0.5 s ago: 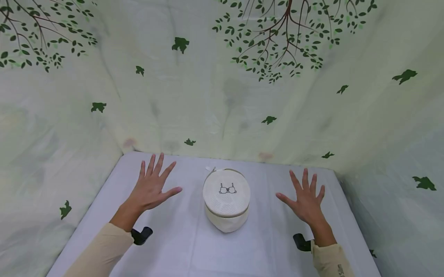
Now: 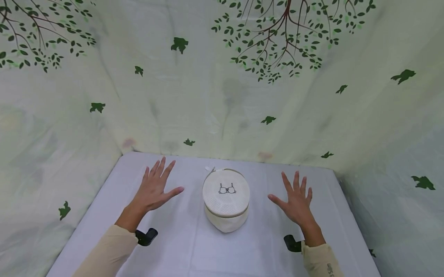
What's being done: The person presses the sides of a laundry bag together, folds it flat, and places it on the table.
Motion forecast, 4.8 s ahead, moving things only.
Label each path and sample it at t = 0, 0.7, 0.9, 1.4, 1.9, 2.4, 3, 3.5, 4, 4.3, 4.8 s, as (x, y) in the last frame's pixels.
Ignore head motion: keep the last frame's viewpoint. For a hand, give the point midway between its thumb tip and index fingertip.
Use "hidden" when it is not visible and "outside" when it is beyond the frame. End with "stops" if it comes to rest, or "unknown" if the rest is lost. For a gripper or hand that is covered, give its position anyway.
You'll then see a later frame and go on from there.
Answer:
left hand: (172, 175) (181, 179) (185, 180) (194, 182) (199, 185) (202, 188) stops
right hand: (270, 185) (256, 185) (253, 184) (244, 184) (238, 184) (233, 187) (231, 190) stops

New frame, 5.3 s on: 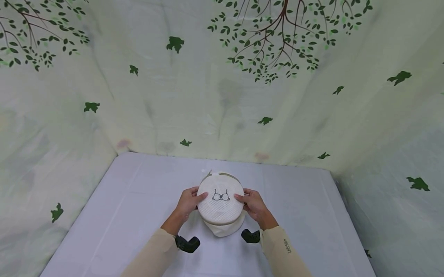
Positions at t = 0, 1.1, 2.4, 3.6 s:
left hand: (200, 190) (206, 197) (211, 205) (211, 209)
right hand: (228, 193) (232, 194) (224, 203) unknown

